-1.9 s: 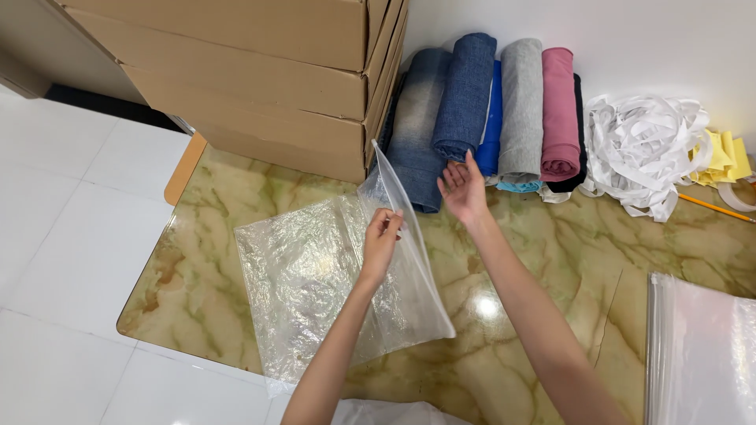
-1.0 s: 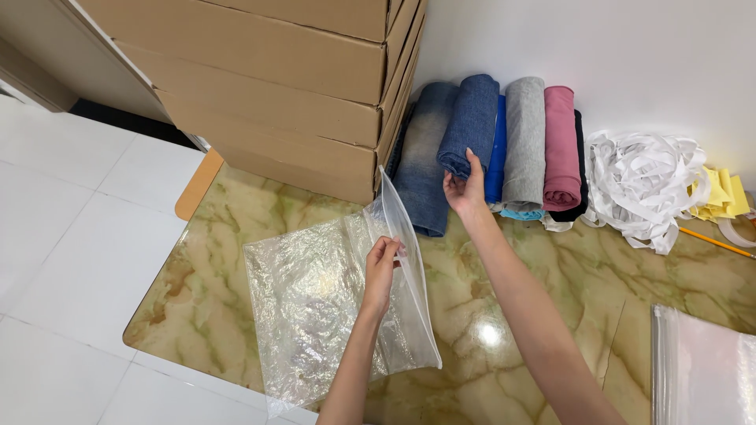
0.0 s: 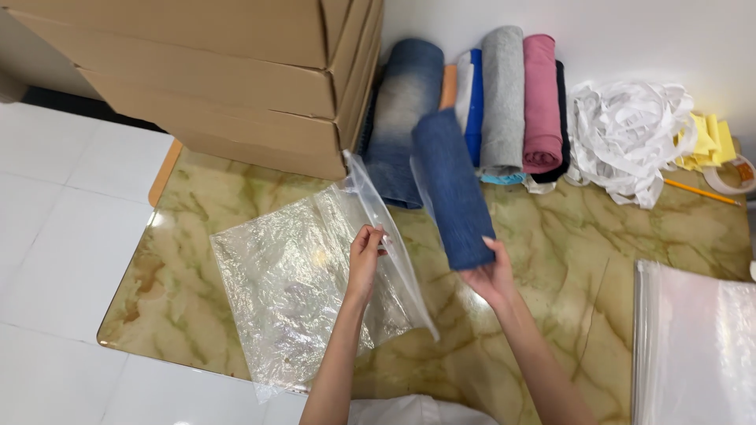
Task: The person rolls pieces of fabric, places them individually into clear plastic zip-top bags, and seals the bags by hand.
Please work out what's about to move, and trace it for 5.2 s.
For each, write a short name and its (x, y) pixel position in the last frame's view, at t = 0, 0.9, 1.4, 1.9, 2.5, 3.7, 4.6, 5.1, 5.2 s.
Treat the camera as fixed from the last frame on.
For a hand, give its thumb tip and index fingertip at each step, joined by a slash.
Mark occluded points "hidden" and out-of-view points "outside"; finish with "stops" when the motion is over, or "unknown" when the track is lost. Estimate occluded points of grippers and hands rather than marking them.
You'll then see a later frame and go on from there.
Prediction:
dark blue denim roll: (452, 190) (482, 271) (480, 277) (485, 278) (524, 278) (505, 321) (489, 337) (554, 349) (550, 344)
clear plastic zip-top bag: (319, 277) (338, 300) (337, 308) (336, 305) (333, 304) (348, 297) (347, 295) (353, 299) (358, 300)
left hand: (381, 229)/(381, 241) (417, 262)/(422, 268) (412, 266)/(418, 272) (412, 268)/(418, 274) (409, 271)/(415, 276) (435, 278)/(431, 279) (452, 293)/(445, 285) (459, 306)/(447, 311) (462, 315)/(453, 319)
right hand: (481, 233)/(474, 236) (498, 312)/(524, 286) (471, 296)/(497, 250) (479, 261)/(486, 265) (528, 259)/(524, 272) (484, 301)/(516, 284) (479, 326)/(485, 309) (562, 322)/(541, 310) (560, 318)/(543, 309)

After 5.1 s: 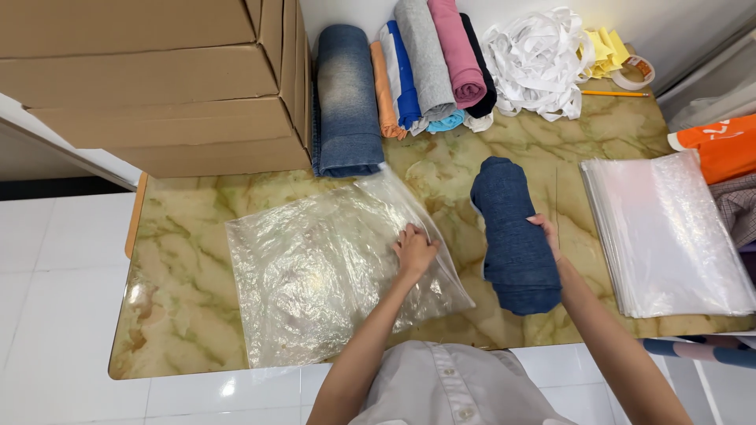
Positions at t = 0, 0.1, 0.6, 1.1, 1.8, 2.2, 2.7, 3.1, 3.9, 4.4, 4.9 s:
dark blue denim roll: (515, 236) (512, 235) (476, 239) (461, 228) (430, 232) (393, 222) (393, 217) (367, 225) (363, 240) (368, 244) (339, 247)
clear plastic zip-top bag: (344, 267) (348, 266) (341, 269) (345, 270) (341, 269) (327, 262) (315, 248) (327, 250) (332, 252) (331, 252) (313, 255)
left hand: (438, 244)/(429, 253) (442, 250)/(436, 258) (413, 232)/(413, 246) (432, 229)/(429, 249) (421, 217)/(424, 240) (421, 219)/(420, 243) (400, 254)/(391, 257) (436, 269)/(428, 277) (398, 233)/(394, 231) (408, 236)/(392, 233) (350, 224)/(349, 219)
right hand: (516, 215)/(499, 214) (515, 214)/(501, 214) (457, 229)/(465, 228) (434, 224)/(443, 223) (406, 217)/(415, 223) (385, 198)/(393, 206) (387, 193)/(387, 206) (373, 192)/(379, 203) (437, 211)/(420, 223) (409, 235)/(418, 235) (395, 235)/(400, 240)

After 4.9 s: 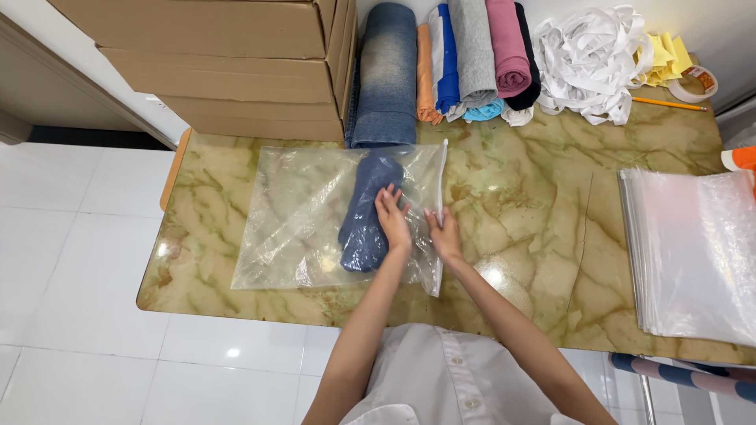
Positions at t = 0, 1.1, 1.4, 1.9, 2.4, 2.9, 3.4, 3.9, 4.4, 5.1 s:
dark blue denim roll: (370, 213) (347, 199) (344, 198) (315, 201) (306, 201) (317, 203) (317, 203) (317, 203) (312, 207) (288, 205)
clear plastic zip-top bag: (344, 217) (351, 205) (352, 205) (346, 206) (341, 209) (350, 209) (350, 208) (358, 211) (354, 217) (345, 217)
left hand: (384, 191)/(383, 188) (381, 174)/(392, 171) (374, 173)/(382, 168) (339, 172)/(349, 159) (336, 194)/(345, 188) (366, 205)/(373, 200) (379, 226)/(381, 225) (359, 233)/(366, 227) (347, 197)/(350, 191) (322, 189)/(327, 180)
right hand: (427, 209)/(430, 216) (430, 211)/(435, 214) (429, 213)/(432, 213) (429, 217)/(432, 219) (427, 222)/(428, 221) (448, 208)/(458, 198) (430, 253)/(442, 254) (453, 246)/(459, 241) (438, 231)/(443, 230) (430, 206)/(433, 211)

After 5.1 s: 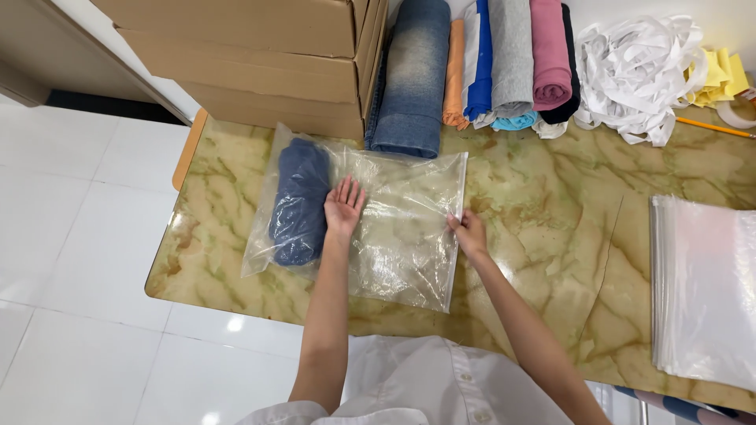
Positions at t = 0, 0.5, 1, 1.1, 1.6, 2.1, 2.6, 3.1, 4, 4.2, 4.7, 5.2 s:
dark blue denim roll: (300, 202) (303, 202) (299, 198) (307, 201) (308, 200) (310, 199) (333, 200) stops
clear plastic zip-top bag: (358, 218) (368, 221) (368, 219) (376, 219) (375, 221) (382, 210) (402, 209) (397, 211) (395, 211) (397, 212) (396, 227) (398, 227)
left hand: (336, 187)/(342, 178) (334, 210)/(341, 203) (343, 204)/(351, 202) (345, 216)/(351, 214) (349, 213)/(357, 211) (284, 240)/(279, 243) (281, 236)/(276, 234) (373, 213)/(372, 206) (406, 224)/(403, 206) (409, 223)/(405, 204) (409, 193)/(401, 171) (456, 201)/(457, 178)
right hand: (448, 215)/(450, 220) (455, 215)/(457, 219) (459, 212)/(461, 216) (468, 210)/(469, 215) (449, 248)/(459, 248) (470, 228)/(474, 233) (505, 224)/(504, 232) (491, 239)/(499, 249) (495, 232)/(494, 243) (484, 198)/(488, 200) (496, 223)/(502, 229) (498, 198)/(500, 201)

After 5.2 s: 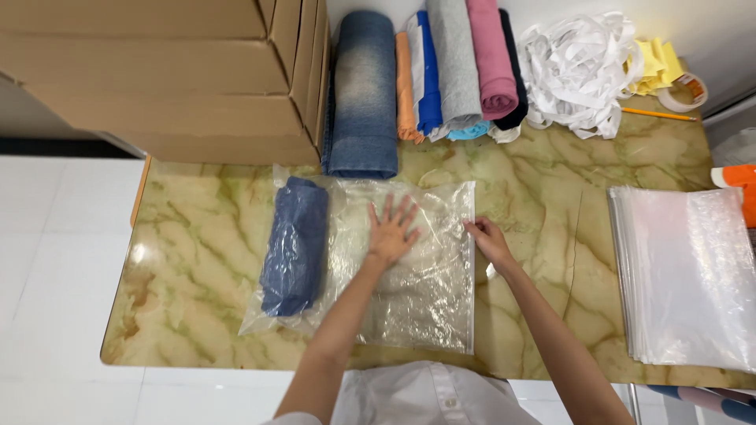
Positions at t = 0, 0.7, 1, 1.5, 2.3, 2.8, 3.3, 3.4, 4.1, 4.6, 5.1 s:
clear plastic zip-top bag: (367, 261) (367, 265) (368, 268) (369, 266) (366, 274) (357, 251) (362, 264) (362, 268) (366, 266) (357, 260) (378, 313)
left hand: (421, 230)/(419, 205) (451, 228)/(455, 205) (457, 189)/(462, 180) (454, 167)/(456, 178) (455, 163)/(461, 173) (342, 130)/(352, 134) (359, 154)/(367, 156) (385, 161)/(386, 159) (272, 292)/(251, 288) (312, 322)/(305, 327) (231, 275)/(235, 291)
right hand: (463, 220)/(466, 221) (461, 213)/(458, 212) (459, 215)/(461, 208) (460, 167)/(455, 177) (458, 181)/(464, 195) (474, 299)/(483, 316) (442, 306)/(455, 271) (429, 284)/(447, 238) (420, 206)/(419, 189) (394, 205)/(402, 191) (454, 209)/(459, 215)

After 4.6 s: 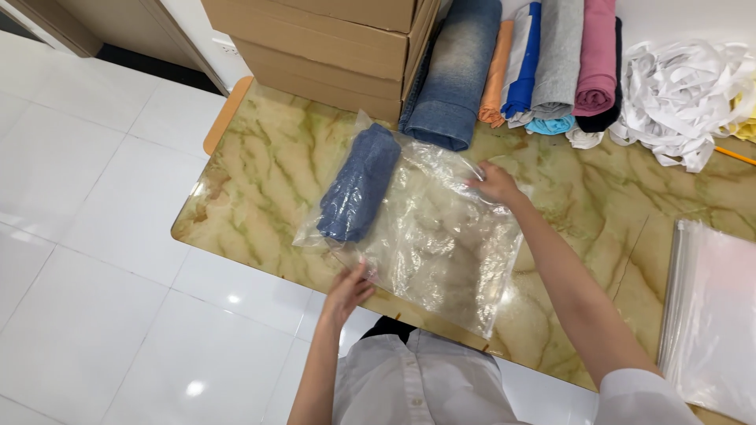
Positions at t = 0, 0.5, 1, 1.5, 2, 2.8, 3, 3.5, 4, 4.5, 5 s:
dark blue denim roll: (359, 183) (382, 182) (572, 230) (519, 196) (512, 196) (513, 199) (515, 199) (564, 154) (527, 227) (527, 241) (543, 231)
clear plastic zip-top bag: (416, 221) (440, 258) (543, 256) (500, 257) (486, 260) (510, 227) (510, 228) (581, 172) (515, 247) (515, 259) (528, 249)
left hand: (366, 258)/(350, 267) (321, 184)/(320, 199) (460, 139)/(457, 146) (444, 172)/(444, 186) (431, 185)/(430, 189) (446, 143)/(447, 151) (448, 148)/(446, 158) (509, 110)/(500, 125) (437, 239)/(424, 237) (460, 244)/(448, 235) (520, 248)/(533, 221)
right hand: (463, 182)/(473, 172) (542, 182)/(544, 191) (714, 232)/(710, 243) (633, 240)/(586, 255) (605, 245)/(598, 253) (670, 218)/(630, 231) (654, 205)/(625, 221) (727, 185)/(714, 196) (591, 299)/(584, 315) (583, 292)/(580, 305) (520, 265)/(526, 243)

